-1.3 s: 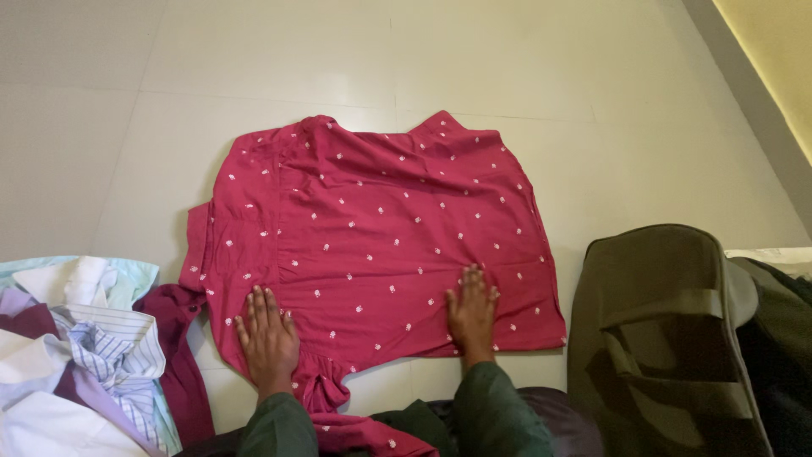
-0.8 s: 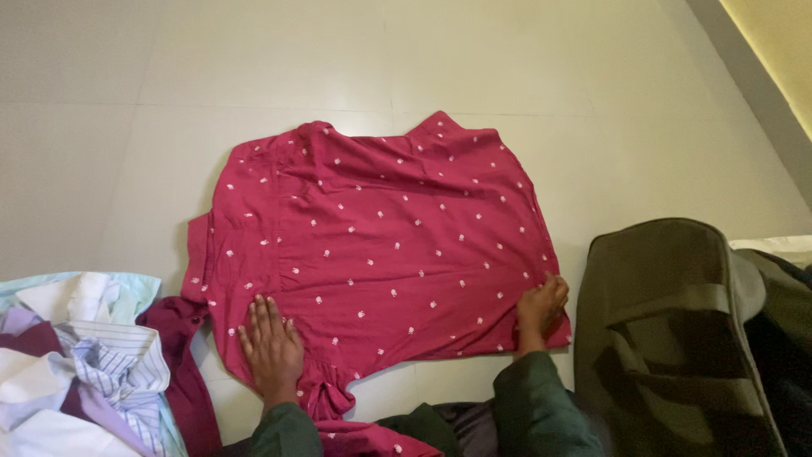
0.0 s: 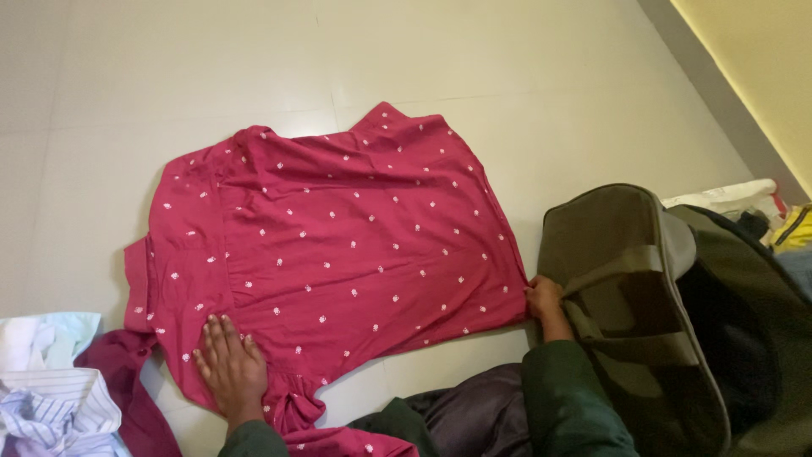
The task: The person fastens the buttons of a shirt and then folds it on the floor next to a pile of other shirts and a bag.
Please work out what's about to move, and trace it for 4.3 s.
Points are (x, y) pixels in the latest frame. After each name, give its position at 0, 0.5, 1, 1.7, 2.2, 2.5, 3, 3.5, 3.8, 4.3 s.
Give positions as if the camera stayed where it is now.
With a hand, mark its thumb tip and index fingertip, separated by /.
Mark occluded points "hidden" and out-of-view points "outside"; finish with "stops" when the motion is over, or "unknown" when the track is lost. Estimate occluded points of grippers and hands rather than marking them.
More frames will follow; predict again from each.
right hand: (522, 285)/(528, 283) (524, 295)/(538, 293) (527, 310)/(534, 299) (522, 285)/(534, 279) (314, 334)/(300, 306) (325, 323)/(333, 287) (409, 286)/(427, 258) (476, 270)/(501, 253) (479, 261)/(503, 247) (267, 344)/(261, 311)

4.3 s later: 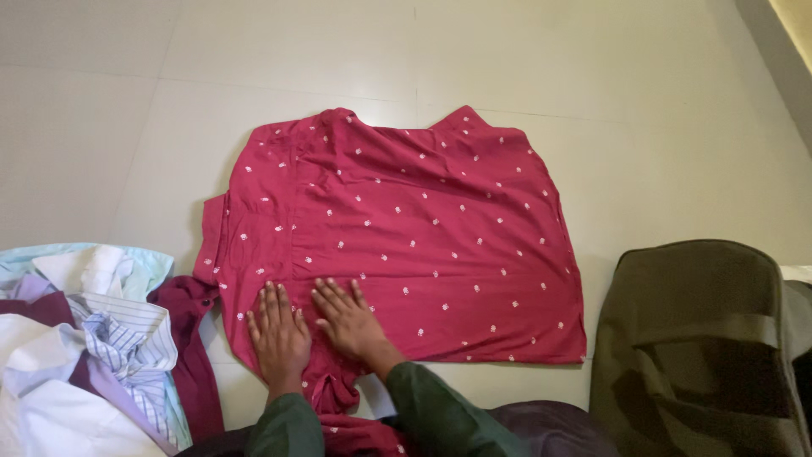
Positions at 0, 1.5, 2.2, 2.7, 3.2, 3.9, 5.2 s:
left hand: (298, 309)/(278, 285) (297, 307)/(277, 283) (298, 308)/(278, 284) (296, 309)/(276, 284) (299, 307)/(278, 283) (299, 306)/(280, 284) (281, 271)/(273, 244)
right hand: (319, 317)/(318, 284) (497, 265)/(518, 246) (390, 304)/(408, 271) (468, 294)/(494, 271) (537, 290)/(568, 279) (534, 289)/(566, 278) (430, 243)/(444, 220)

